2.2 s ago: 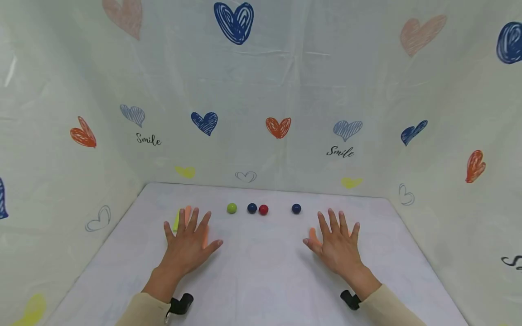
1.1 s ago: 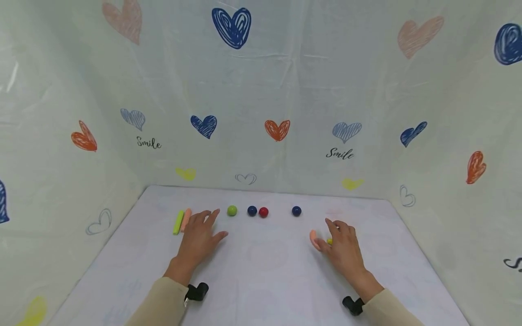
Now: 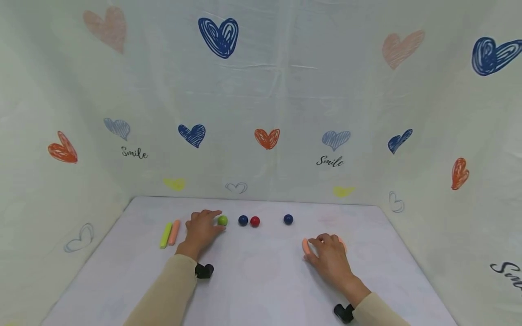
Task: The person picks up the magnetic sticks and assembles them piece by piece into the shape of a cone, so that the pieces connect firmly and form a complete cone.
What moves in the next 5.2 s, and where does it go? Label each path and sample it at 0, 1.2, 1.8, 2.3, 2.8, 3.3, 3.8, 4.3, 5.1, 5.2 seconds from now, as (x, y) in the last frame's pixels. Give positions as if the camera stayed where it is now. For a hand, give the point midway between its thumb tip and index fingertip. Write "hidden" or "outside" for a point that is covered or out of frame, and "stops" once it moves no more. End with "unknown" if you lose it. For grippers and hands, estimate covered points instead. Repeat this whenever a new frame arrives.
green magnetic ball: (223, 221) (231, 242) (244, 256) (248, 259) (250, 261) (253, 263) (254, 262) (255, 260) (261, 263) (261, 263)
curved peach magnetic stick: (306, 246) (300, 256) (297, 259) (299, 257) (298, 257) (295, 255) (295, 255) (294, 254) (283, 258) (280, 258)
left hand: (219, 222) (229, 245) (241, 259) (245, 262) (249, 264) (251, 266) (253, 265) (254, 264) (260, 266) (260, 266)
right hand: (306, 251) (302, 259) (302, 252) (295, 254) (289, 256) (289, 255) (290, 258) (293, 260) (282, 263) (280, 263)

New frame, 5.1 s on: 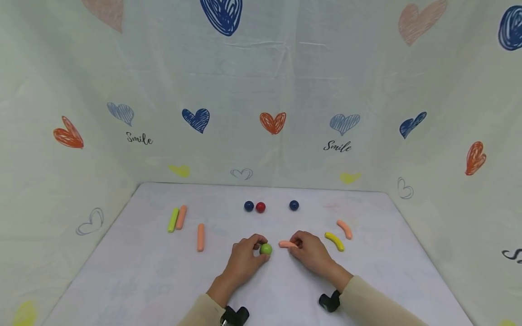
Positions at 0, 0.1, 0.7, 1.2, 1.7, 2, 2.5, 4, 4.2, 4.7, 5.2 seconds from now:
curved peach magnetic stick: (288, 244) (286, 245) (279, 246) (278, 248) (280, 254) (276, 259) (263, 261) (255, 257) stops
left hand: (265, 252) (265, 252) (265, 250) (264, 249) (264, 247) (260, 251) (265, 268) (258, 262) stops
right hand: (287, 249) (285, 250) (279, 251) (278, 254) (279, 252) (276, 256) (269, 266) (265, 256) (269, 254) (314, 238) (331, 242)

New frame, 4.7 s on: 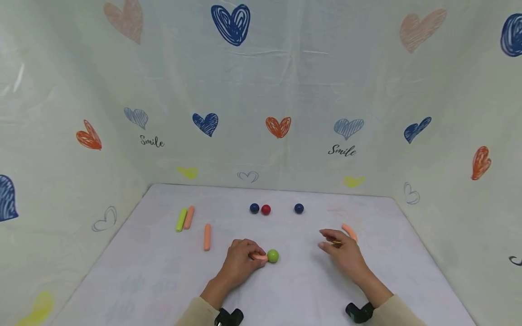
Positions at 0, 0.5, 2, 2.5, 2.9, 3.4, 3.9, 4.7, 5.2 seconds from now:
curved yellow magnetic stick: (337, 243) (338, 242) (326, 240) (327, 238) (322, 237) (302, 241) (286, 247) stops
right hand: (318, 240) (335, 245) (322, 243) (322, 240) (317, 240) (297, 244) (279, 250) stops

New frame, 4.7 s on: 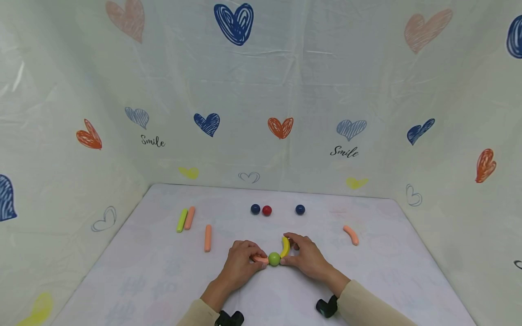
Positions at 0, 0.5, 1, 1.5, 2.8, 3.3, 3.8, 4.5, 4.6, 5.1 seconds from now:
curved peach magnetic stick: (261, 260) (261, 260) (261, 260) (262, 260) (262, 260) (265, 267) (269, 269) stops
left hand: (264, 264) (264, 265) (264, 265) (265, 265) (264, 265) (263, 270) (267, 273) (262, 258) (260, 251) (252, 223)

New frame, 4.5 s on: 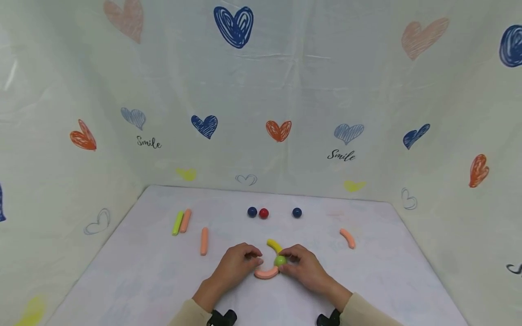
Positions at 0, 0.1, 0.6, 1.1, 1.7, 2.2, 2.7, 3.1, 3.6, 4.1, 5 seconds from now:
dark blue magnetic ball: (252, 212) (252, 212) (252, 212) (252, 212) (252, 212) (251, 212) (253, 215) (255, 223) (262, 237) stops
left hand: (259, 261) (257, 254) (249, 226) (247, 213) (250, 214) (250, 213) (250, 217) (253, 225) (261, 239) stops

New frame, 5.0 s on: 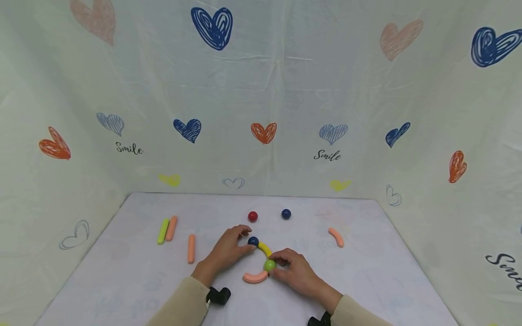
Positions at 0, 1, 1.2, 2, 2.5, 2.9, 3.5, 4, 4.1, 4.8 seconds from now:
green magnetic ball: (270, 266) (268, 269) (265, 272) (256, 271) (252, 271) hidden hidden hidden hidden hidden
curved peach magnetic stick: (256, 278) (254, 276) (251, 273) (247, 258) (245, 249) (247, 245) stops
curved yellow magnetic stick: (266, 249) (267, 250) (271, 253) (270, 270) (268, 270) (255, 274) (259, 274) stops
dark blue magnetic ball: (253, 242) (257, 242) (265, 243) (276, 251) (277, 254) (270, 267) stops
left hand: (251, 242) (255, 282) (251, 279) (258, 275) (255, 274) (247, 270) (265, 274) stops
right hand: (266, 269) (264, 272) (263, 275) (268, 266) (274, 256) (268, 270) (266, 274) (269, 273) (271, 271) (321, 237)

